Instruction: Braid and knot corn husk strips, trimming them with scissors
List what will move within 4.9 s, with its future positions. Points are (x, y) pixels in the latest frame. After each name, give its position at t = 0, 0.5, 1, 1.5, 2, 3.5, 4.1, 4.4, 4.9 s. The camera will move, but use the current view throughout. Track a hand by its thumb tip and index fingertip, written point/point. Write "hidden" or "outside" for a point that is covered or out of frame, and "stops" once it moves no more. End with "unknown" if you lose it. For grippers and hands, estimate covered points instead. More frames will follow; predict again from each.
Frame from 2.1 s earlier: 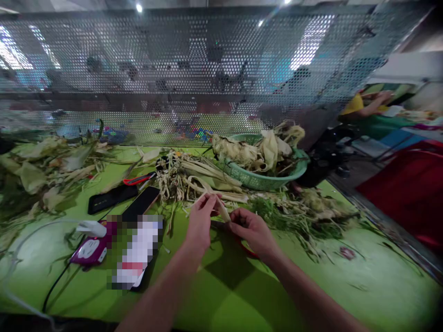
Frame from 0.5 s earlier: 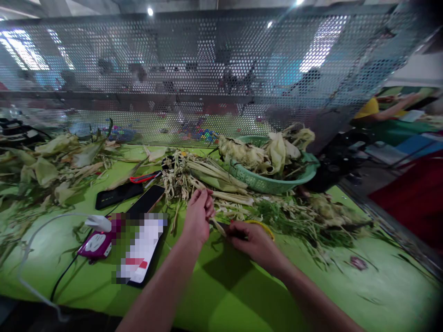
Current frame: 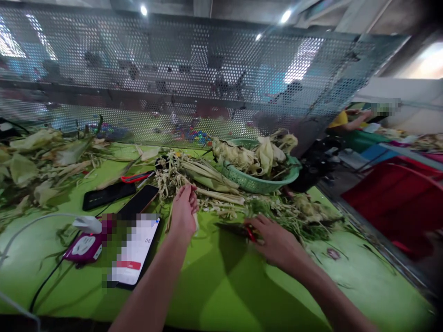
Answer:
scissors with red and yellow handles: (252, 234) (282, 237) stops
narrow corn husk strip: (195, 218) (198, 217) (208, 216) hidden hidden (214, 179) (213, 182) (214, 177) (191, 173)
wide corn husk split into a bunch of strips: hidden (211, 188) (211, 188) (205, 182) (215, 181) (234, 179) (217, 179) (214, 180) (212, 188)
left hand: (192, 182)/(196, 190) (200, 184)/(200, 192) (223, 198)/(217, 200) (221, 200)/(222, 196) (218, 198)/(216, 198) (217, 195)/(219, 197) (221, 198)/(220, 198) (219, 197)/(218, 197) (189, 192)/(185, 189)
right hand: (258, 239)/(246, 225) (239, 200)/(235, 198) (237, 201)/(236, 201) (226, 208)/(225, 206) (232, 203)/(230, 200) (240, 201)/(242, 191) (225, 209)/(227, 214) (225, 210)/(226, 216) (215, 221)/(205, 215)

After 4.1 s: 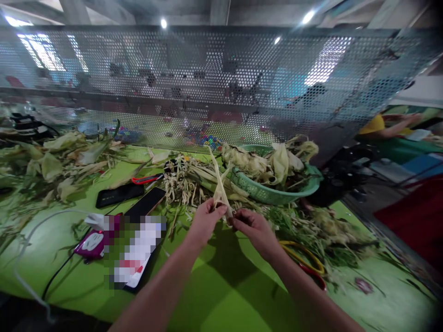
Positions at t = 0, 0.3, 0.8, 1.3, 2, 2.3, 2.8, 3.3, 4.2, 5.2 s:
narrow corn husk strip: (219, 189) (220, 184) (197, 179) (199, 193) stops
wide corn husk split into a bunch of strips: (221, 187) (218, 188) (216, 196) (222, 185) (228, 187) (229, 188) (225, 188) (245, 187) (231, 192) (234, 194)
narrow tapered corn husk strip: hidden hidden hidden hidden hidden hidden hidden (216, 203) (217, 188) (217, 188)
left hand: (227, 207)/(226, 207) (225, 205)/(224, 205) (195, 197)/(190, 195) (217, 208)/(217, 211) (226, 206)/(225, 209) (228, 206)/(229, 209) (226, 211)/(225, 211) (214, 202)/(210, 193) (229, 212)/(229, 215) (227, 215)/(224, 218)
right hand: (230, 219)/(233, 224) (230, 220)/(231, 226) (219, 230)/(209, 223) (228, 221)/(225, 217) (235, 216)/(231, 212) (234, 216)/(233, 215) (235, 216)/(241, 221) (240, 210)/(241, 212) (232, 219)/(233, 219) (235, 219)/(236, 223)

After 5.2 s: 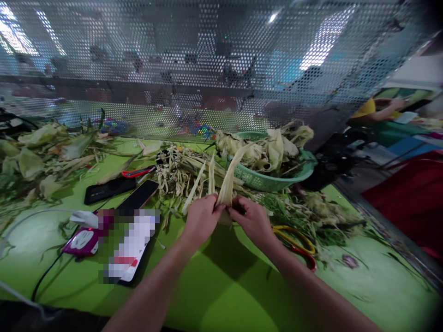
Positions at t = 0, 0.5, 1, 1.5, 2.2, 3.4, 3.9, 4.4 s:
wide corn husk split into a bunch of strips: (228, 183) (231, 181) (227, 174) (117, 168) (229, 178) (229, 183) (244, 184) (250, 177)
left hand: (222, 205)/(219, 207) (227, 203)/(224, 209) (208, 187)/(209, 193) (164, 173)/(166, 176) (227, 201)/(224, 201) (227, 201)/(224, 202) (200, 188)/(196, 192) (219, 194)/(214, 198)
right hand: (230, 208)/(231, 211) (232, 206)/(232, 206) (245, 192)/(246, 193) (334, 171)/(336, 175) (228, 204)/(232, 205) (229, 207)/(228, 205) unknown

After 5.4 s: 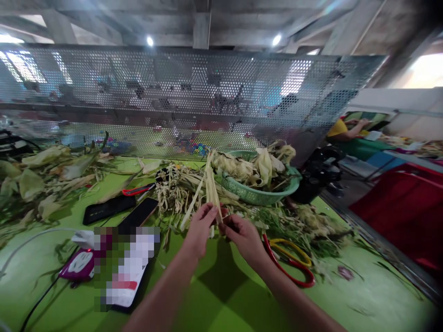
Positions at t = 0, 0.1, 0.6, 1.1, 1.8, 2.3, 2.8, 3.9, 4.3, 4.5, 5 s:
wide corn husk split into a bunch of strips: (212, 189) (211, 190) (194, 185) (191, 187) (216, 192) (225, 192) (227, 193) (231, 194) (232, 194) (238, 192) (154, 179)
left hand: (218, 207)/(221, 207) (217, 205)/(220, 205) (201, 199)/(201, 202) (208, 203)/(202, 206) (220, 212)/(220, 210) (222, 217)/(221, 215) (223, 219)/(225, 217) (223, 219)/(222, 219) (222, 219)/(222, 219) (229, 221)/(229, 221) (180, 190)/(176, 192)
right hand: (220, 224)/(222, 228) (221, 223)/(222, 228) (218, 229)/(216, 233) (221, 222)/(220, 224) (227, 217)/(226, 224) (225, 220)/(229, 225) (226, 220)/(227, 224) (227, 222)/(224, 222) (228, 222)/(225, 221) (229, 220)/(229, 220) (268, 199)/(270, 199)

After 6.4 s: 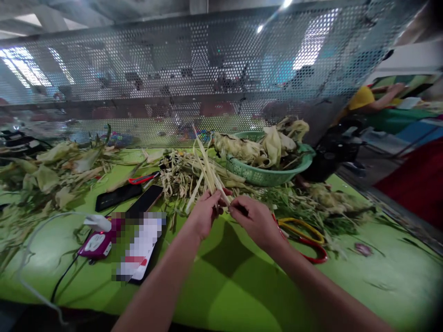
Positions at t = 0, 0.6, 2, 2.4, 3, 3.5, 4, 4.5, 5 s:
wide corn husk split into a bunch of strips: (210, 173) (208, 178) (234, 184) (251, 198) (208, 183) (205, 188) (188, 191) (202, 186) (206, 181)
left hand: (223, 191)/(227, 193) (218, 188)/(219, 191) (230, 199)/(234, 199) (241, 202)/(243, 216) (209, 182)/(212, 187) (201, 180)/(203, 186) (182, 179)/(182, 181) (206, 185)/(207, 189) (207, 187)/(205, 193)
right hand: (233, 209)/(233, 214) (228, 216)/(228, 219) (234, 202)/(232, 193) (271, 178)/(268, 185) (221, 210)/(220, 205) (220, 208)/(223, 218) (221, 211)/(221, 215) (213, 219)/(213, 232) (213, 221)/(223, 233)

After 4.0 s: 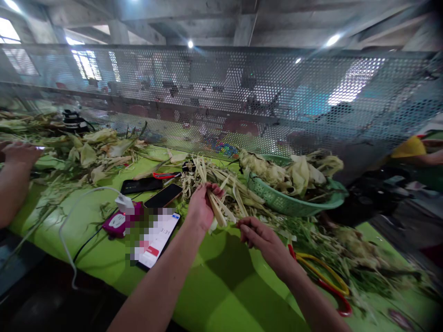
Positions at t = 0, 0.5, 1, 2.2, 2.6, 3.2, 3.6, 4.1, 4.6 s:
wide corn husk split into a bunch of strips: (212, 197) (226, 196) (232, 192) (225, 188) (223, 189) (239, 205) (247, 211) (235, 198) (233, 198)
left hand: (208, 184)/(209, 186) (230, 196)/(230, 200) (231, 198)/(229, 203) (224, 189)/(224, 198) (224, 190)/(224, 198) (245, 204)/(244, 209) (252, 210)/(254, 217) (238, 196)/(234, 205) (235, 194)/(233, 203)
right hand: (242, 225)/(239, 229) (232, 231)/(228, 243) (230, 233)/(237, 248) (282, 231)/(272, 229) (299, 214)/(300, 215) (278, 212)/(280, 213) (273, 207)/(275, 207) (298, 223)/(298, 225) (312, 231)/(309, 216)

